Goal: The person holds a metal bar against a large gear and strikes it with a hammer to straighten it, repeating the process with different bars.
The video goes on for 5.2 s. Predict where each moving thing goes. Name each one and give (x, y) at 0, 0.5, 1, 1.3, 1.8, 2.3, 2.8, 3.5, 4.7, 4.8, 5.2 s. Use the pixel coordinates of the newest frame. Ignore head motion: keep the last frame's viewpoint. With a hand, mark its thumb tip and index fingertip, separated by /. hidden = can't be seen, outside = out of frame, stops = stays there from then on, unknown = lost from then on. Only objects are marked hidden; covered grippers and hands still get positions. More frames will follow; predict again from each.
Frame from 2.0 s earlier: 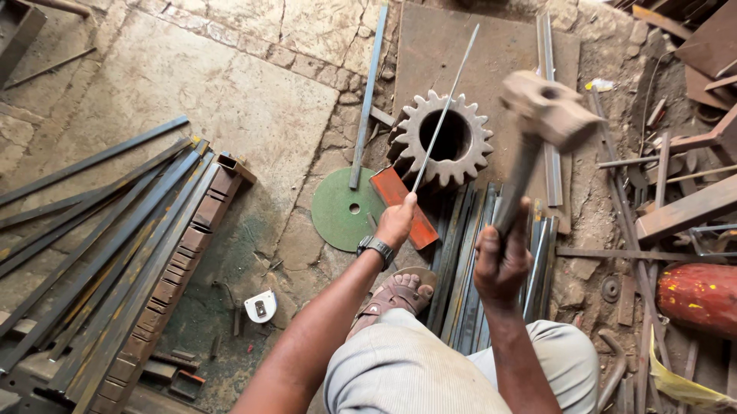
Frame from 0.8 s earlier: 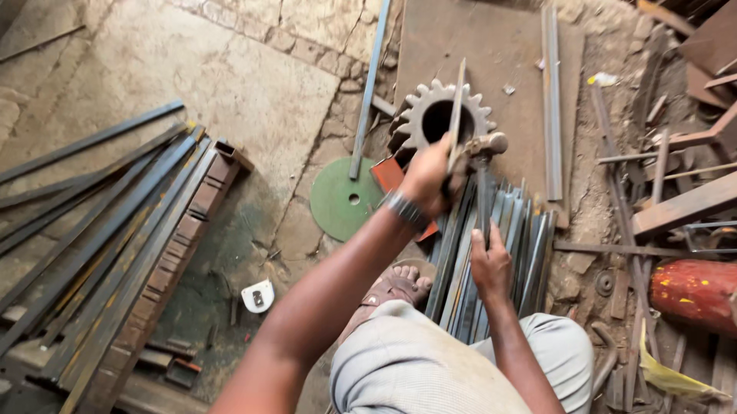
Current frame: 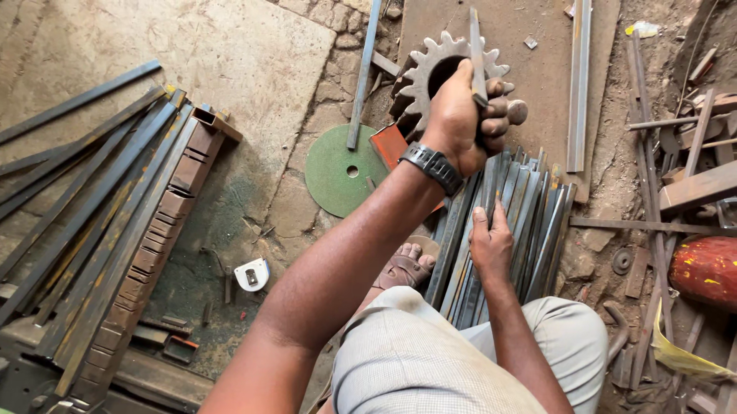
hammer with metal handle: (492, 170) (491, 169) (539, 130) (503, 89) (497, 153) (492, 157) (491, 155) (479, 102) (493, 148) stops
flat steel bar: (477, 58) (475, 52) (457, 84) (457, 83) (469, 70) (480, 42) (462, 73) (453, 84) (346, 24) (338, 20) (452, 56)
left hand: (465, 57)/(501, 87) (451, 53)/(520, 67) (428, 143)/(423, 172) (427, 145)/(423, 170) (459, 90)/(486, 107) (469, 37)/(487, 57) (464, 97)/(466, 131) (431, 127)/(429, 157) outside outside (433, 118)/(436, 131)
right hand: (478, 208)/(486, 196) (476, 210)/(487, 197) (508, 214)/(537, 183) (488, 175)/(516, 145) (485, 208)/(503, 193) (477, 208)/(494, 190) (477, 212)/(496, 192) (472, 185)/(494, 155) (481, 203)/(484, 203) stops

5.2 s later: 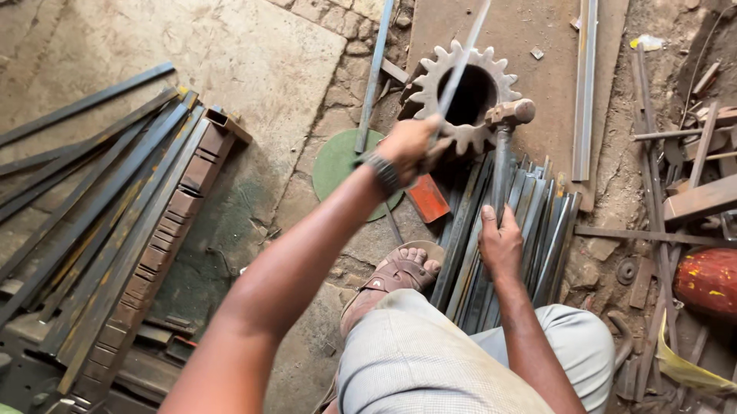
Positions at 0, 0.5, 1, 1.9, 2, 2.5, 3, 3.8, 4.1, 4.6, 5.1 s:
hammer with metal handle: (502, 155) (501, 155) (504, 154) (543, 107) (498, 99) (499, 91) (475, 175) (480, 186) (488, 158) (472, 129) (587, 104)
flat steel bar: (463, 63) (483, 50) (484, 51) (429, 150) (429, 149) (428, 154) (474, 80) (490, 58) (468, 79) (473, 67) (448, 115)
left hand: (442, 124)/(445, 137) (483, 51)/(494, 64) (480, 46)/(492, 61) (370, 242)/(374, 267) (367, 243)/(370, 268) (367, 243)/(374, 272) (474, 85)/(477, 107) (481, 62)/(503, 83) (440, 147)/(446, 166) (435, 136)/(429, 156) (392, 207)/(390, 231)
right hand: (487, 207)/(487, 211) (484, 206)/(480, 217) (485, 206)/(482, 218) (508, 189)/(524, 159) (490, 180)/(509, 159) (494, 146)/(503, 140) (471, 206)/(476, 193) (468, 217)/(489, 195) (474, 216)/(494, 199) (473, 195)/(484, 176) (536, 183)/(527, 168)

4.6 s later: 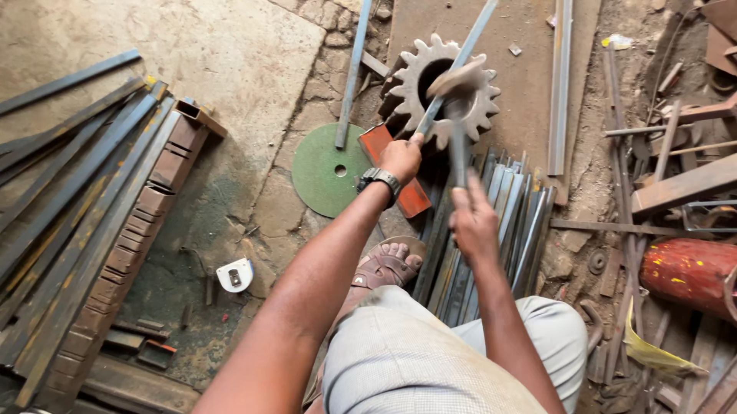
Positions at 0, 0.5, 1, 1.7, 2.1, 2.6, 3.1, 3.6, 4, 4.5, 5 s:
hammer with metal handle: (458, 127) (574, 105) (510, 111) (467, 181) (479, 166) (557, 114) (498, 134) (473, 190) (472, 192) (568, 125) (507, 104)
flat steel bar: (458, 63) (434, 112) (428, 117) (477, 58) (463, 81) (427, 135) (436, 122) (485, 76) (483, 79) (433, 138) (428, 136)
left hand: (420, 132)/(413, 151) (378, 204)/(374, 228) (373, 216)/(376, 242) (477, 62)/(487, 88) (449, 112)/(462, 130) (364, 230)/(360, 246) (383, 216)/(384, 239) (488, 82)/(497, 94) (471, 80)/(484, 114) (372, 234)/(371, 256) (368, 232)/(372, 251)
right hand: (459, 192)/(469, 173) (523, 183)/(513, 167) (491, 178)/(479, 179) (460, 202)/(452, 207) (465, 212)/(458, 232) (501, 196)/(488, 205) (484, 191)/(476, 215) (466, 208)/(461, 234) (465, 208)/(459, 231) (514, 195)/(499, 205) (491, 168)/(479, 192)

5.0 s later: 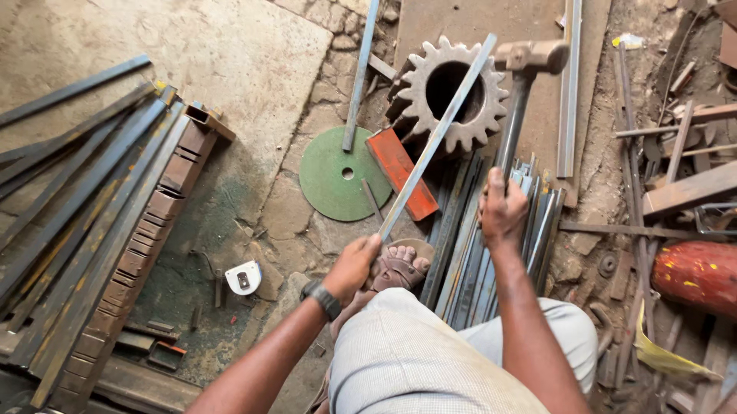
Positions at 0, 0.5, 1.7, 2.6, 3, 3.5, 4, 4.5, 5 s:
hammer with metal handle: (517, 106) (490, 193) (486, 105) (497, 179) (495, 179) (496, 179) (509, 153) (519, 57) (486, 58)
flat steel bar: (436, 138) (496, 78) (423, 145) (484, 63) (480, 60) (475, 64) (439, 94) (414, 143) (412, 142)
left hand: (375, 234)/(379, 253) (499, 83)/(507, 100) (364, 243)/(365, 266) (479, 72)/(500, 93) (471, 62)/(495, 88) (452, 66)/(508, 87) (406, 176)/(405, 194) (360, 249)/(361, 273) (354, 248)/(357, 268)
right hand: (500, 171)/(488, 195) (480, 212)/(474, 237) (474, 166)/(470, 194) (481, 210)/(473, 234) (478, 211)/(472, 234) (478, 211)/(471, 233) (494, 205)/(483, 226) (508, 103)/(500, 127) (488, 107)/(487, 137)

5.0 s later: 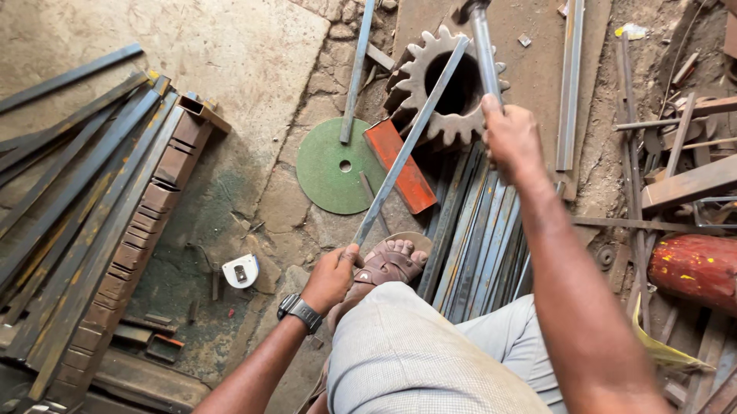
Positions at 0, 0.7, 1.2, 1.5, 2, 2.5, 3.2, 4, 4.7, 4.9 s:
hammer with metal handle: (485, 55) (516, 59) (507, 133) (471, 121) (524, 104) stops
flat steel bar: (411, 140) (407, 147) (403, 125) (371, 62) (366, 76) stops
left hand: (353, 247)/(357, 267) (336, 260)/(331, 265) (343, 235)/(336, 245) (345, 142)/(342, 149) (351, 262)/(335, 238) (302, 311)/(291, 290) (303, 310)/(296, 289) (304, 310)/(299, 289) (308, 300)/(303, 279) (310, 298)/(303, 277)
right hand: (488, 104)/(487, 134) (506, 115)/(495, 136) (495, 194)/(489, 212) (460, 177)/(483, 159) (458, 204)/(476, 191) (489, 247)/(504, 246) (480, 249)/(493, 247) (517, 241)/(516, 239) (483, 256)/(480, 253) (478, 259)/(477, 257)

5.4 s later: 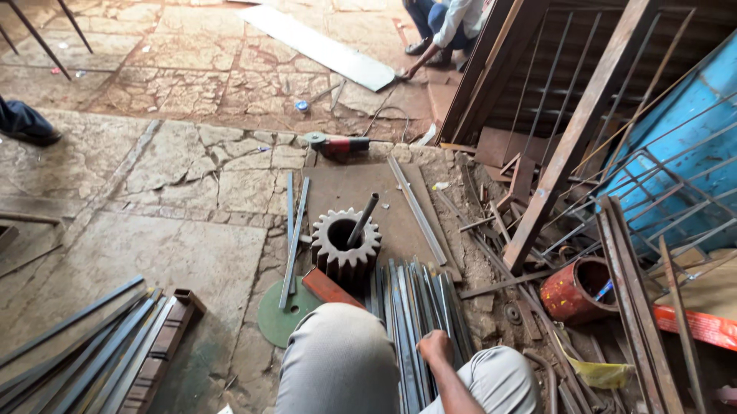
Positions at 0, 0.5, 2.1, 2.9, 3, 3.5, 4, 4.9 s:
hammer with metal handle: (362, 221) (362, 221) (362, 221) (358, 224) (352, 232) (369, 254) (389, 241) (370, 237)
flat steel bar: hidden hidden (330, 270) (315, 295) (316, 296) (321, 300) (335, 311) (329, 316)
left hand: (289, 402)/(280, 388) (298, 385)/(287, 370) (302, 345)/(304, 357) (301, 349)/(302, 365) unknown
right hand: (417, 342)/(421, 338) (419, 343)/(422, 332) (368, 213)/(379, 215) (354, 212)/(356, 218) (351, 224)/(351, 230) (374, 286)/(381, 297) (393, 275)/(394, 292) (383, 269)/(389, 289)

